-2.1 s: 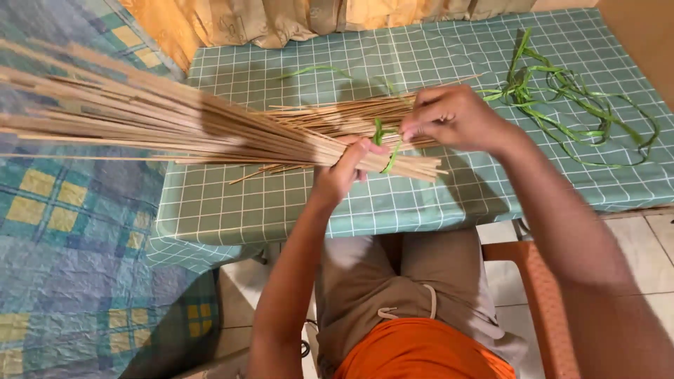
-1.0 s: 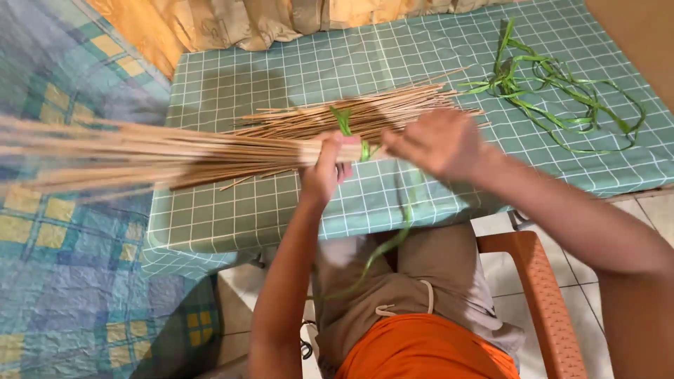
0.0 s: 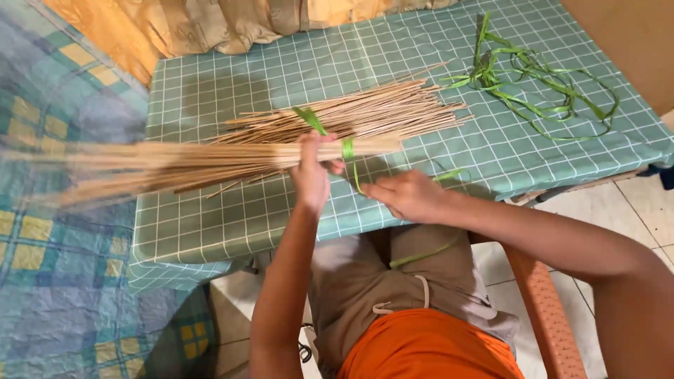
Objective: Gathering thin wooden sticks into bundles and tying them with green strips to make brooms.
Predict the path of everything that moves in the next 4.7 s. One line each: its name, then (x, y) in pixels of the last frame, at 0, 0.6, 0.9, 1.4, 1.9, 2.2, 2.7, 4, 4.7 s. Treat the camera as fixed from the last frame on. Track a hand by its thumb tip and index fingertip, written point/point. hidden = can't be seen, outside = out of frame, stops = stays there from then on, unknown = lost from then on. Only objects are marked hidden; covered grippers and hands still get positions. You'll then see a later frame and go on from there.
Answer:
thick bundle of wooden sticks: (221, 163) (216, 171) (241, 180) (252, 168) (213, 175) (224, 165) (211, 176) (219, 174) (227, 205)
green tying strip: (348, 151) (370, 173) (373, 167) (381, 160) (367, 148) (381, 186) (355, 150) (355, 170) (365, 169)
left hand: (317, 134)/(329, 141) (338, 155)/(349, 168) (329, 149)/(351, 159) (336, 141)/(362, 148) (334, 134)/(351, 141) (353, 162)/(363, 175) (324, 137)/(338, 144) (350, 171)/(348, 162) (362, 184)/(355, 170)
right hand: (379, 193)/(366, 190) (393, 172)/(374, 158) (389, 186)/(381, 182) (406, 175)/(388, 172) (389, 197)/(378, 192) (400, 131)/(396, 137) (389, 161)/(386, 168) (358, 170)/(350, 171) (364, 167)/(358, 164)

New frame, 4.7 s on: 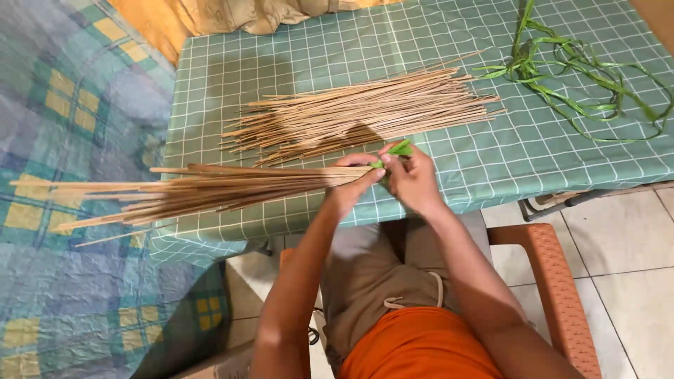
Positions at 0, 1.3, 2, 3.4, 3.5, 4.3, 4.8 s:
thick bundle of wooden sticks: (247, 185) (244, 176) (254, 119) (516, 95) stops
green tying strip: (388, 158) (365, 161) (380, 202) (521, 149) (530, 145) stops
thin bunch of wooden sticks: hidden hidden hidden hidden hidden (389, 91) (335, 161)
left hand: (384, 173)/(378, 158) (353, 148)/(344, 132) (380, 162)/(377, 157) (348, 149)/(352, 153) (351, 148)/(353, 151) (351, 148)/(354, 151) (330, 138)/(346, 152)
right hand: (388, 156)/(382, 152) (374, 170)/(363, 171) (370, 192)/(374, 179) (501, 144)/(510, 103) (457, 134)/(449, 115) (414, 108)/(402, 86) (369, 158)/(360, 152)

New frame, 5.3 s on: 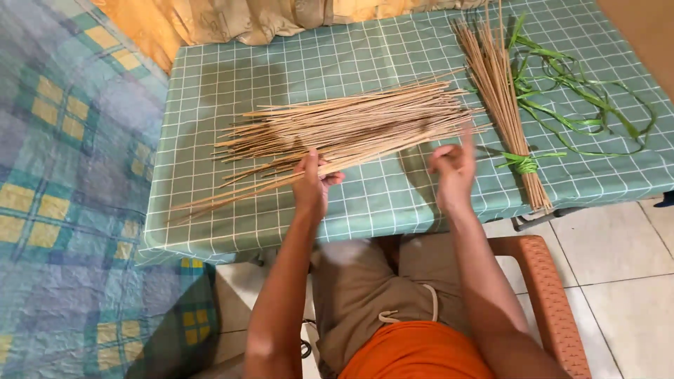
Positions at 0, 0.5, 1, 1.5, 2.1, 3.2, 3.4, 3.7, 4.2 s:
thin bunch of wooden sticks: (321, 171) (305, 176) (306, 177) (308, 181) (306, 183) (281, 181) (276, 182) (288, 180) (287, 179)
left hand: (313, 151)/(323, 166) (321, 152)/(327, 166) (319, 152)/(327, 166) (329, 154)/(340, 167) (327, 156)/(340, 172) (330, 151)/(345, 144) (330, 155)/(341, 156) (317, 151)/(335, 156) (324, 155)/(331, 158)
right hand: (434, 159)/(467, 123) (406, 171)/(410, 147) (450, 145)/(462, 136) (424, 156)/(416, 149) (427, 151)/(422, 132) (396, 160)/(387, 161) (379, 162)/(382, 162) (432, 144)/(442, 126) (417, 147)/(410, 137)

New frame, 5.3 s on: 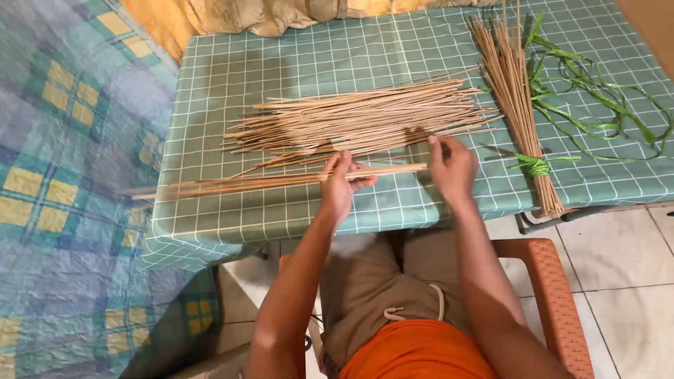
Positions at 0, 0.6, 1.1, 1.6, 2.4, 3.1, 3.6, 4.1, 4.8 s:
thin bunch of wooden sticks: (295, 180) (290, 180) (276, 180) (283, 181) (293, 175) (286, 179) (285, 179) (280, 179) (279, 177)
left hand: (345, 153)/(352, 168) (344, 151)/(350, 164) (345, 151)/(359, 155) (331, 151)/(344, 155) (327, 148)/(334, 156) (335, 150)/(339, 159) (337, 149)/(344, 159) (333, 151)/(344, 162) (330, 149)/(340, 157)
right hand: (431, 141)/(432, 143) (432, 148)/(430, 145) (443, 165)/(419, 149) (422, 149)/(422, 132) (424, 166)/(447, 129) (400, 176)/(413, 141) (405, 169)/(422, 136) (413, 168)/(412, 139) (430, 145)/(426, 143)

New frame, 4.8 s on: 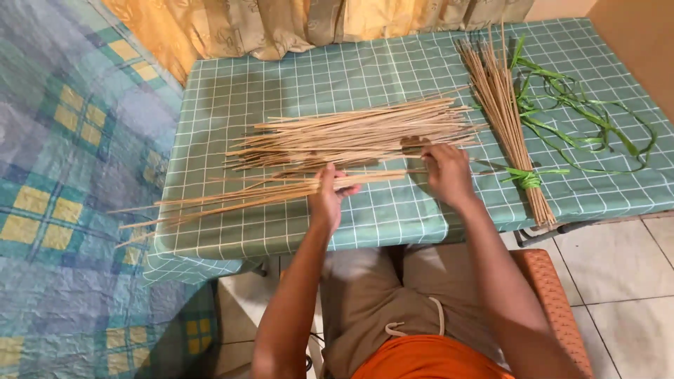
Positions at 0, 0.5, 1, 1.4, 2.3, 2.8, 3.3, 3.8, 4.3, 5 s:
thin bunch of wooden sticks: (279, 193) (273, 194) (274, 195) (268, 195) (270, 192) (276, 195) (266, 196) (267, 194) (265, 189) (271, 190)
left hand: (329, 165)/(339, 173) (337, 165)/(354, 165) (329, 164)/(345, 172) (327, 162)/(343, 171) (345, 167)/(353, 172) (340, 164)/(344, 170) (330, 163)/(338, 171) (335, 164)/(340, 172) (341, 166)/(340, 159) (320, 162)/(328, 164)
right hand: (424, 159)/(421, 158) (389, 173)/(382, 175) (407, 169)/(405, 154) (430, 174)/(433, 162) (402, 180)/(396, 176) (422, 165)/(420, 155) (427, 158)/(421, 143) (427, 150)/(416, 145) (405, 178)/(394, 178) (444, 163)/(459, 138)

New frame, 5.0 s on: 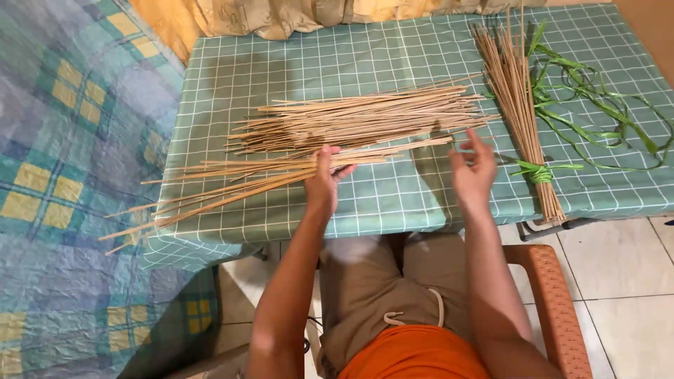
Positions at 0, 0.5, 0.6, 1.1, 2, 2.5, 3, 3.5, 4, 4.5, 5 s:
thin bunch of wooden sticks: (274, 176) (271, 178) (276, 179) (272, 180) (278, 185) (282, 186) (278, 179) (278, 185) (274, 191) (275, 194) (272, 189)
left hand: (324, 149)/(332, 151) (334, 155)/(339, 160) (327, 153)/(332, 157) (329, 150)/(336, 158) (337, 153)/(349, 166) (342, 154)/(354, 166) (349, 152)/(359, 148) (358, 162)/(372, 163) (331, 154)/(341, 159) (341, 155)/(348, 161) (353, 159)/(356, 174)
right hand: (452, 154)/(470, 129) (408, 175)/(407, 162) (428, 170)/(450, 139) (396, 178)/(400, 149) (434, 161)/(425, 136) (429, 160)/(430, 157) (435, 163)/(423, 159) (418, 169)/(407, 155) (432, 161)/(443, 138) (400, 180)/(406, 150) (402, 176)/(402, 168)

